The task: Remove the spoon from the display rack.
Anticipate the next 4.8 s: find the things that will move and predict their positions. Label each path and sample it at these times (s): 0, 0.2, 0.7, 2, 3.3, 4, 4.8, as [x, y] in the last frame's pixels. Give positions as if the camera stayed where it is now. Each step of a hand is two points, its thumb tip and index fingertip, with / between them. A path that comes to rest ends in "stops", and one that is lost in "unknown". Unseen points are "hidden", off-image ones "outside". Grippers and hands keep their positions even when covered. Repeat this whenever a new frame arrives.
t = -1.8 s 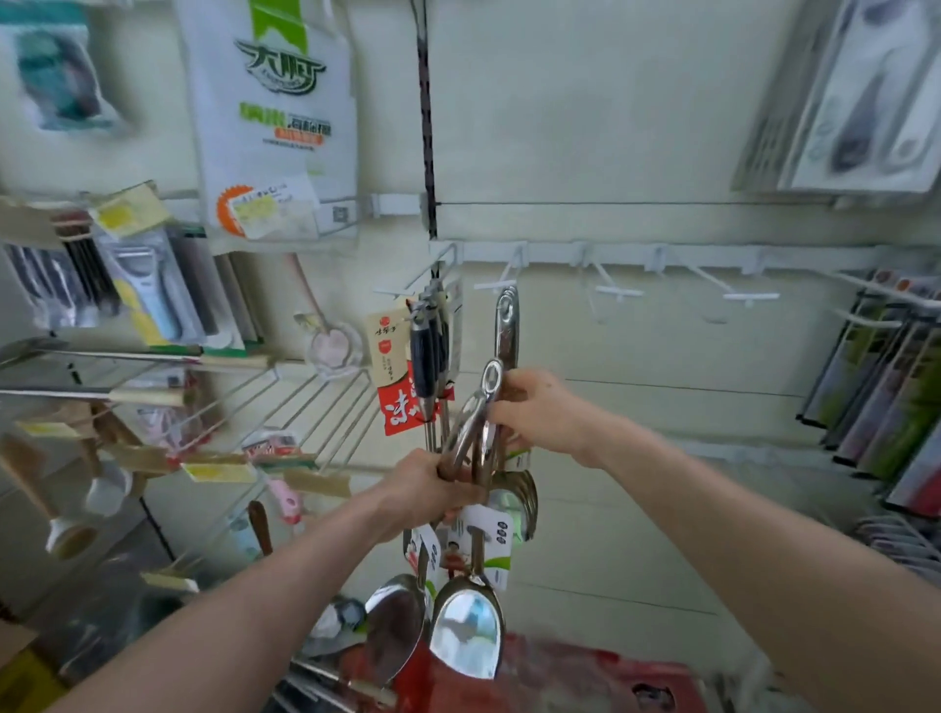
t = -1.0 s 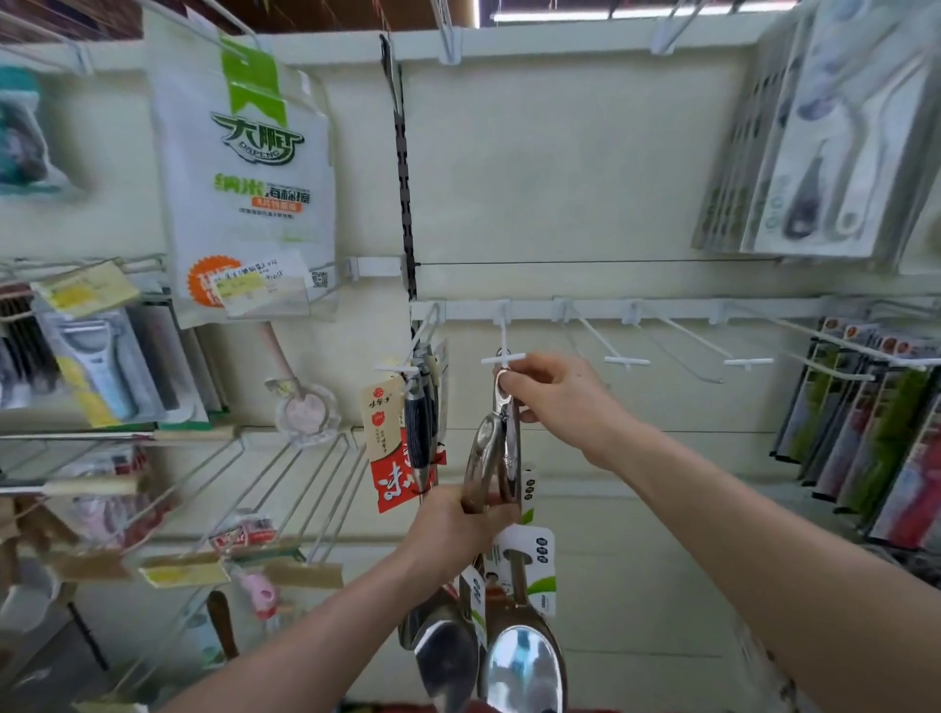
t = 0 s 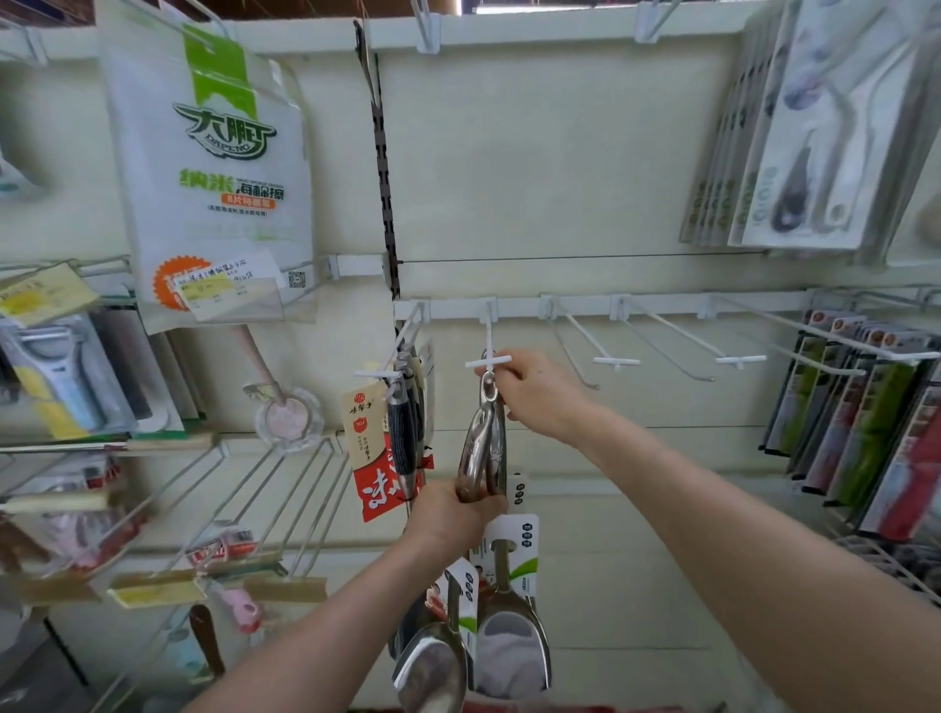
all-steel spatula with white and green label: [457, 570] [468, 556] [459, 556] [455, 566] [450, 568] [470, 573] [483, 554]
left hand: [505, 498]/[502, 507] [515, 474]/[506, 497] [507, 479]/[488, 505] [496, 481]/[484, 513] [486, 471]/[486, 486] [523, 468]/[505, 496] [511, 439]/[506, 461]
right hand: [501, 366]/[472, 379] [499, 367]/[476, 378] [500, 386]/[473, 374] [497, 389]/[477, 392] [497, 392]/[475, 370] [495, 389]/[490, 404] [495, 363]/[479, 384]

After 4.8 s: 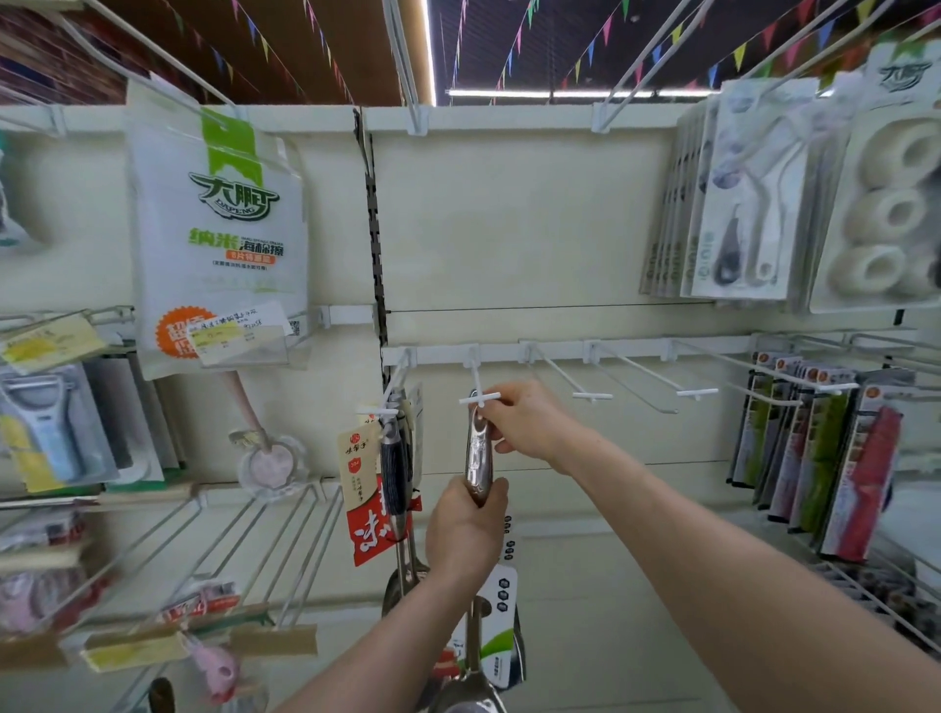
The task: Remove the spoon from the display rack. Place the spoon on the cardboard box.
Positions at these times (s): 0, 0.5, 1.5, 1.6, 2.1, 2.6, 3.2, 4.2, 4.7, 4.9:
all-steel spatula with white and green label: [478, 585] [488, 572] [491, 548] [491, 557] [495, 555] [498, 549] [498, 549] hidden hidden hidden
left hand: [500, 474]/[495, 496] [501, 489]/[481, 495] [499, 493]/[479, 509] [499, 494]/[474, 511] [481, 492]/[459, 491] [420, 512]/[420, 521] [214, 587]/[210, 581] outside outside outside
right hand: [483, 401]/[470, 421] [464, 436]/[475, 407] [470, 418]/[475, 397] [467, 417]/[476, 396] [485, 420]/[479, 385] [463, 457]/[462, 475] [278, 529]/[287, 526] outside outside outside

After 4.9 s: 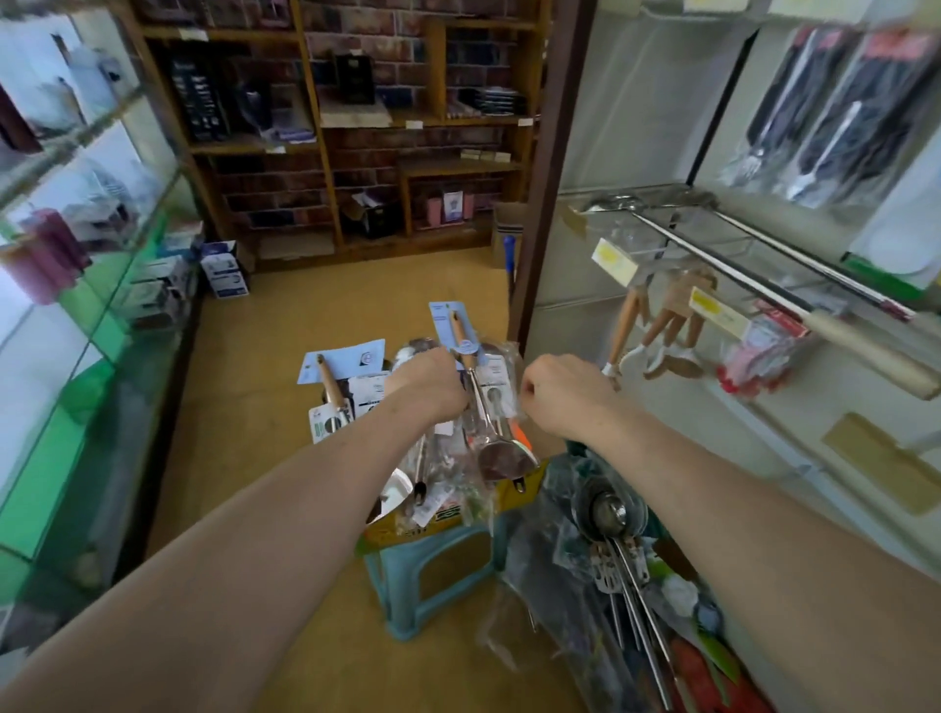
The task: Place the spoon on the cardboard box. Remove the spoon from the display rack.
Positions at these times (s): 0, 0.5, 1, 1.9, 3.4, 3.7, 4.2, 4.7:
wooden-handled spatula with blue card: [482, 404] [482, 404] [482, 404] [480, 410] [482, 392] [488, 377] [508, 387] [597, 445]
wooden-handled spatula with blue card: [344, 419] [344, 419] [344, 419] [344, 419] [340, 421] [355, 407] [415, 403] [532, 409]
left hand: [447, 389]/[448, 383] [412, 375]/[408, 375] [428, 375]/[426, 376] [380, 393]/[377, 396] [344, 383]/[333, 390] [348, 366]/[347, 380] [427, 368]/[417, 381] [576, 364]/[580, 373]
right hand: [539, 388]/[542, 405] [511, 361]/[508, 372] [484, 342]/[496, 349] [451, 338]/[467, 326] [456, 320]/[474, 312] [461, 304]/[481, 294] [486, 309]/[515, 288] [593, 342]/[628, 332]

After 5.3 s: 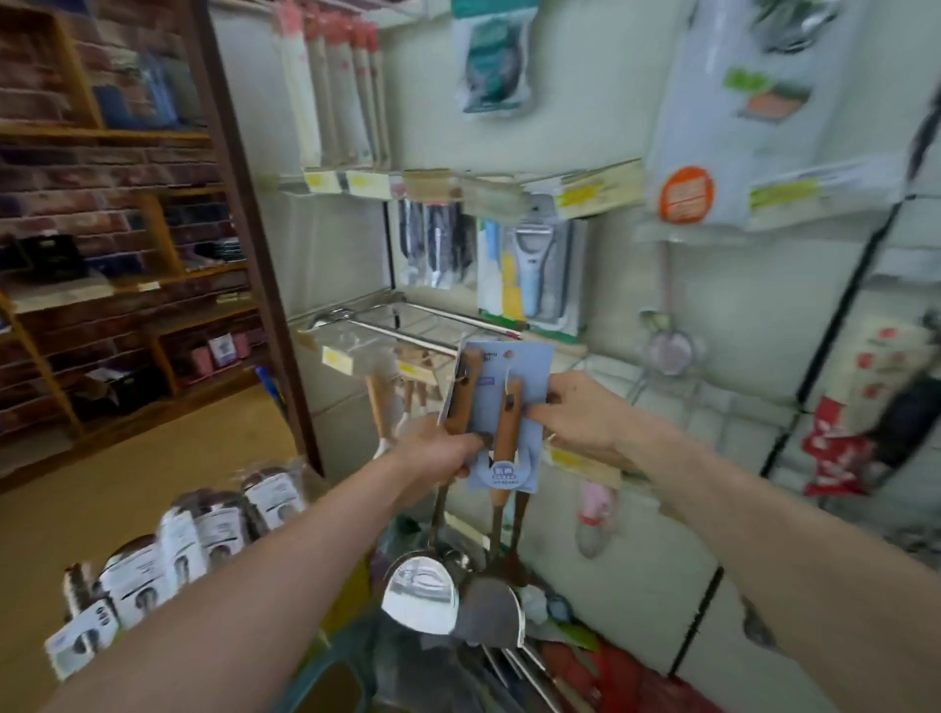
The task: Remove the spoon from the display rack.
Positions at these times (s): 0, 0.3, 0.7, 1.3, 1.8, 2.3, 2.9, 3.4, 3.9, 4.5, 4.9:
wooden-handled spatula with blue card: [500, 504] [688, 573] outside outside outside outside outside outside outside stops
wooden-handled spatula with blue card: [444, 488] [608, 544] [895, 661] outside outside outside outside outside outside outside outside
left hand: [485, 444]/[484, 454] [645, 479]/[634, 491] outside/[930, 585] outside outside outside outside outside outside outside outside
right hand: [534, 415]/[537, 429] [706, 428]/[689, 431] outside outside outside outside outside outside outside outside outside

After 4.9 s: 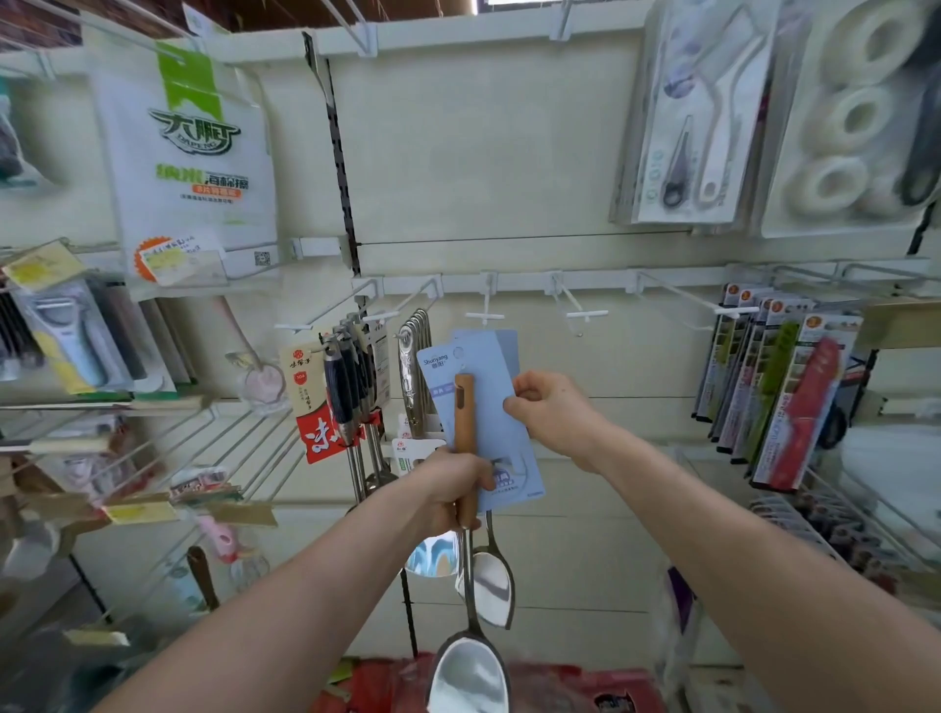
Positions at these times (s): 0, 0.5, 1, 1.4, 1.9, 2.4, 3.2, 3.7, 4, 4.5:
wooden-handled spatula with blue card: [468, 537] [470, 539] [511, 545] [487, 541] [474, 521] [483, 494] [486, 466] stops
left hand: [482, 490]/[488, 467] [515, 466]/[505, 469] [513, 478]/[503, 465] [502, 479]/[496, 464] [497, 458]/[490, 449] [494, 436]/[486, 440] [487, 416]/[480, 415] [425, 419]/[422, 420] [337, 440]/[335, 447] [102, 554]/[116, 544]
right hand: [504, 401]/[499, 401] [460, 417]/[490, 378] [479, 423]/[489, 405] [498, 403]/[486, 386] [500, 338]/[495, 336] [496, 334]/[497, 338] [513, 347]/[523, 324] [452, 390]/[451, 398] [365, 427]/[371, 437] [155, 516]/[167, 523]

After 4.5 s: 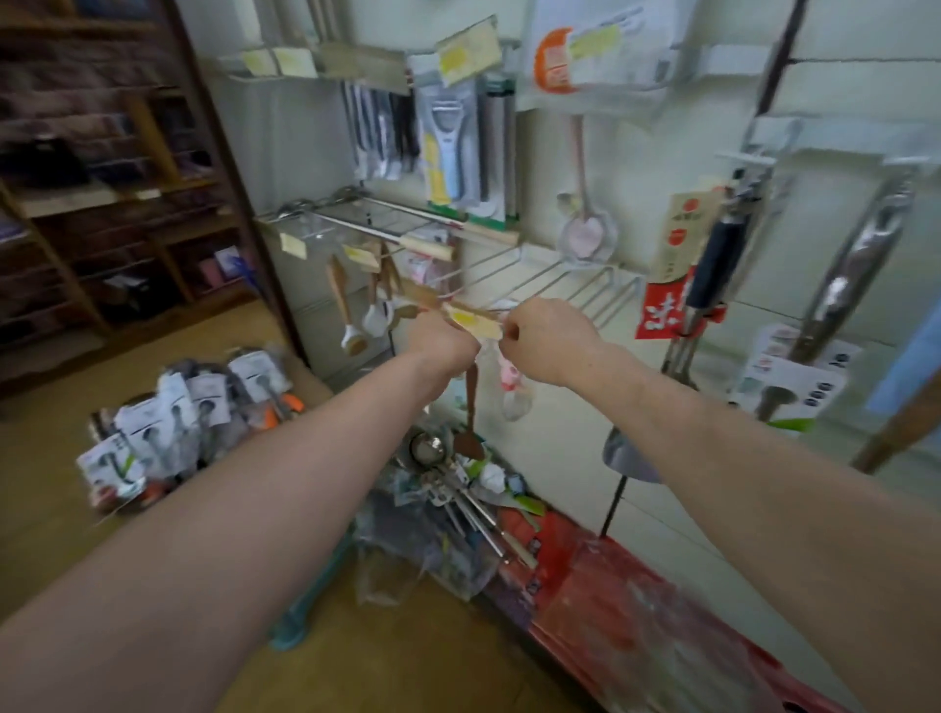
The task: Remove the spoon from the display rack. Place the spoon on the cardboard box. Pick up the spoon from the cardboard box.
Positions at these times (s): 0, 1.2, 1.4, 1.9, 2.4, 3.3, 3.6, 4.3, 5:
steel ladle in clear plastic wrap: [268, 388] [268, 388] [268, 388] [268, 388] [266, 383] [176, 310] [107, 344] [62, 508] [62, 582]
left hand: [465, 347]/[473, 344] [160, 398]/[158, 396] [174, 408]/[175, 405] [205, 408]/[217, 399] [245, 407]/[252, 402] [210, 319]/[211, 287] [172, 312]/[167, 309] [66, 431]/[61, 433] [53, 495]/[43, 508]
right hand: [512, 334]/[517, 344] [237, 363]/[244, 372] [255, 382]/[262, 387] [289, 416]/[294, 420] [284, 426]/[292, 430] [201, 292]/[200, 296] [156, 303]/[164, 305] [147, 411]/[154, 422] [133, 481]/[145, 479]

